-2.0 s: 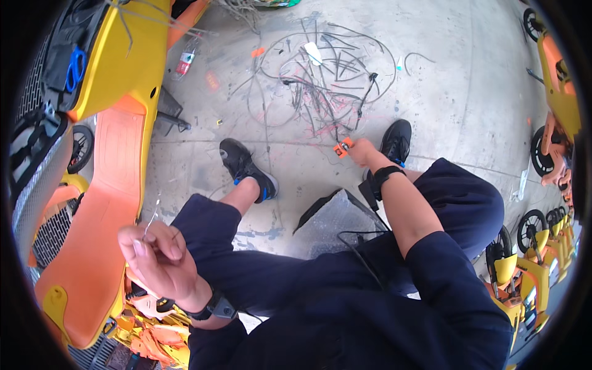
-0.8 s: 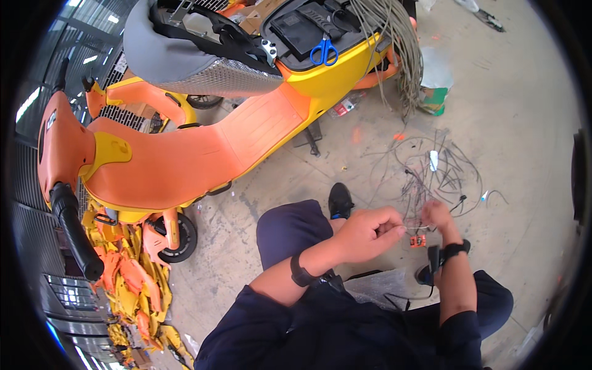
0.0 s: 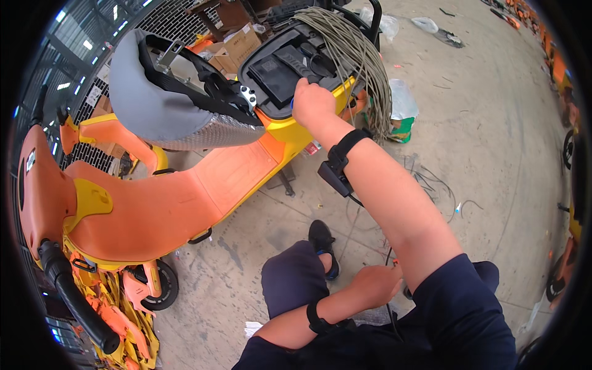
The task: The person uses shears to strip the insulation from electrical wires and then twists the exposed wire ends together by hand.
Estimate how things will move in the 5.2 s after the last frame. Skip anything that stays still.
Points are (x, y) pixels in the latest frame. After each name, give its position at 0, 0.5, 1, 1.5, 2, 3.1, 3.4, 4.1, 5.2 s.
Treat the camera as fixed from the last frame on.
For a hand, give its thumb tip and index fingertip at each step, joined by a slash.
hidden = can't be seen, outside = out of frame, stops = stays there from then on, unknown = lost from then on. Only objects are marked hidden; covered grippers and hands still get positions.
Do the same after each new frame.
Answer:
blue-handled scissors: (297, 98) (440, 184) (432, 276) (424, 271) stops
short thin wire: (396, 246) (393, 241) (415, 233) (417, 239) (419, 250) (416, 253) (415, 257) (395, 225) (411, 259)
left hand: (397, 282)/(396, 273) (387, 247)/(383, 245) (402, 246)/(400, 238) (409, 255)/(406, 247) (410, 259)/(409, 255) (405, 261)/(406, 259) (408, 263)/(410, 260) (386, 233)/(387, 221) (407, 263)/(408, 261)
right hand: (300, 101)/(305, 90) (438, 208)/(427, 172) (431, 313)/(427, 282) (412, 297)/(420, 269) (415, 294)/(423, 268) (415, 293)/(427, 263) stops

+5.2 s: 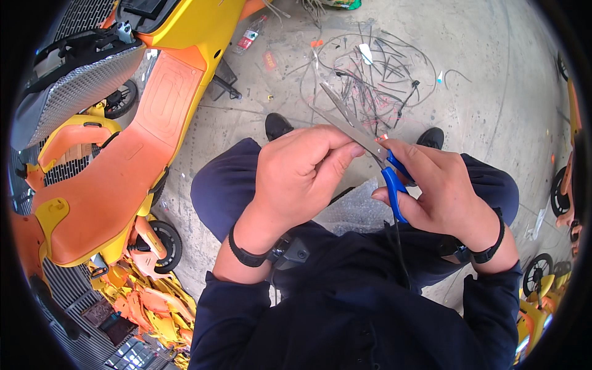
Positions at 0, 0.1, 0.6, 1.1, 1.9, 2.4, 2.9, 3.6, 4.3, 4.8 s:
blue-handled scissors: (383, 161) (382, 161) (378, 170) (376, 167) (391, 157) (393, 162) (393, 169) (421, 135) (389, 95) (390, 103)
short thin wire: (357, 141) (357, 141) (298, 103) (300, 126) (330, 123) (331, 128) (331, 136) (293, 131) (294, 123) (257, 118)
left hand: (352, 148)/(354, 144) (352, 147)/(355, 144) (283, 108)/(298, 129) (282, 104)/(315, 115) (281, 106)/(327, 109) (277, 112)/(324, 116) (273, 118)/(319, 121) (248, 114)/(296, 107) (248, 103)/(294, 96) (225, 108)/(266, 99)
right hand: (382, 192)/(389, 144) (383, 192)/(389, 145) (386, 199)/(387, 153) (388, 196)/(387, 147) (391, 191)/(394, 142) (394, 204)/(394, 157) (388, 215)/(388, 163) (404, 171)/(405, 128) (387, 113)/(397, 102) (384, 111)/(392, 112)

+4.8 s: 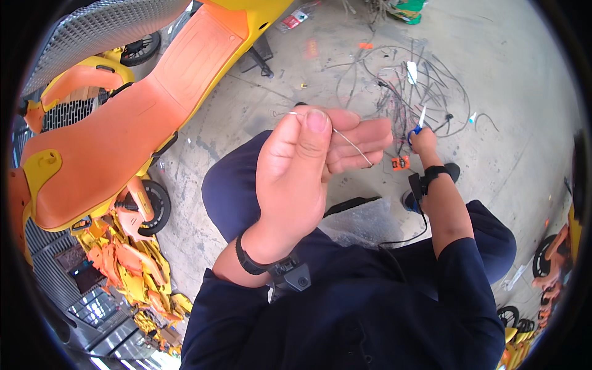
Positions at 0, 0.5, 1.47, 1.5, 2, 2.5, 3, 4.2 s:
blue-handled scissors: (419, 127) (410, 132) (437, 173) stops
short thin wire: (340, 135) (325, 130) (446, 190) (447, 192) (441, 213) (438, 190) (429, 188) (425, 194)
left hand: (307, 110)/(352, 114) (289, 107)/(331, 109) (372, 203)/(380, 182) (384, 212)/(394, 184) (407, 222)/(435, 197) (413, 200)/(424, 200) (411, 194)/(421, 178) (406, 201)/(419, 185)
right hand: (411, 132)/(418, 135) (408, 131)/(414, 128) (452, 195)/(455, 188) (452, 196)/(457, 190) (444, 207)/(449, 198) (460, 185)/(463, 180) (434, 196)/(443, 185) (436, 199)/(430, 191)

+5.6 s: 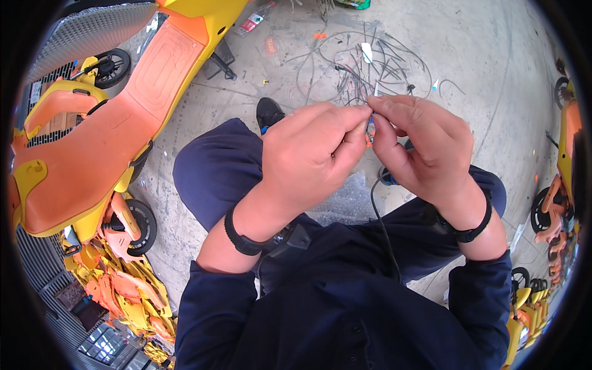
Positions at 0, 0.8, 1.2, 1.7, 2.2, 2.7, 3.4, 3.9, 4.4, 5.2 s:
short thin wire: (372, 112) (371, 109) (372, 110) (375, 111) (367, 93) (399, 100) (391, 106) (365, 105) (367, 114) (367, 134)
left hand: (357, 125)/(361, 113) (358, 124)/(365, 111) (358, 123)/(366, 112) (362, 128)/(370, 114) (343, 102)/(362, 102) (368, 124)/(381, 122) (368, 139)/(372, 121) (361, 121)/(362, 115) (360, 124)/(363, 121) (355, 133)/(357, 127)
right hand: (384, 118)/(377, 100) (382, 116)/(381, 110) (381, 115)/(380, 111) (387, 116)/(383, 113) (375, 114)/(356, 85) (402, 106)/(397, 106) (395, 99)/(397, 107) (375, 125)/(355, 122) (377, 135)/(379, 129) (381, 149)/(374, 155)

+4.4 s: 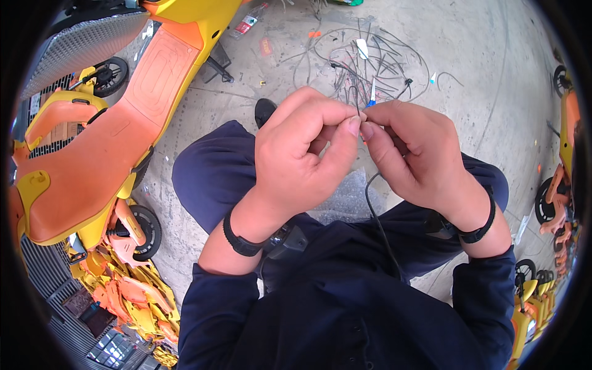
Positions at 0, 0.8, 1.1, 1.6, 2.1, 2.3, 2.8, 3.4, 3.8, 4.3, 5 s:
short thin wire: (358, 111) (359, 131) (363, 135) (382, 143) (369, 139) (371, 134) (368, 137) (364, 139) (363, 136) (380, 141) (374, 138)
left hand: (351, 121)/(353, 118) (347, 130)/(348, 124) (352, 137)/(350, 129) (316, 108)/(314, 108) (356, 140)/(364, 123) (341, 133)/(350, 122) (351, 144)/(355, 131) (343, 145)/(351, 140) (342, 138)/(344, 134) (315, 116)/(321, 114) (360, 140)/(358, 138)
right hand: (369, 131)/(371, 125) (373, 146)/(367, 152) (376, 147)/(372, 160) (393, 150)/(385, 167) (384, 150)/(374, 161) (388, 142)/(377, 151) (384, 147)/(379, 149) (382, 151)/(375, 159) (380, 143)/(377, 153) (395, 146)/(389, 158) (378, 155)/(383, 164)

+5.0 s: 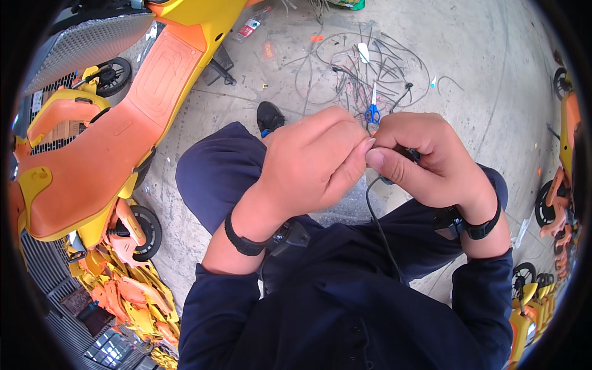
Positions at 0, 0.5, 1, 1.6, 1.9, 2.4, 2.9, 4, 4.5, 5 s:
short thin wire: (373, 140) (397, 138) (397, 139) (389, 137) (383, 139) (379, 146) (379, 144) (367, 136) (374, 133) (368, 137)
left hand: (360, 141)/(358, 139) (354, 151)/(348, 160) (361, 144)/(365, 126) (368, 142)/(376, 128) (359, 140)/(372, 124) (355, 144)/(373, 126) (359, 144)/(372, 127) (351, 135)/(357, 121) (363, 135)/(366, 121) (362, 137)/(360, 126)
right hand: (377, 155)/(382, 164) (432, 138)/(430, 161) (435, 125)/(436, 154) (420, 100)/(386, 142) (408, 122)/(382, 155) (391, 145)/(378, 158) (392, 152)/(377, 157) (379, 144)/(370, 132) (385, 138)/(379, 133) (383, 145)/(374, 139)

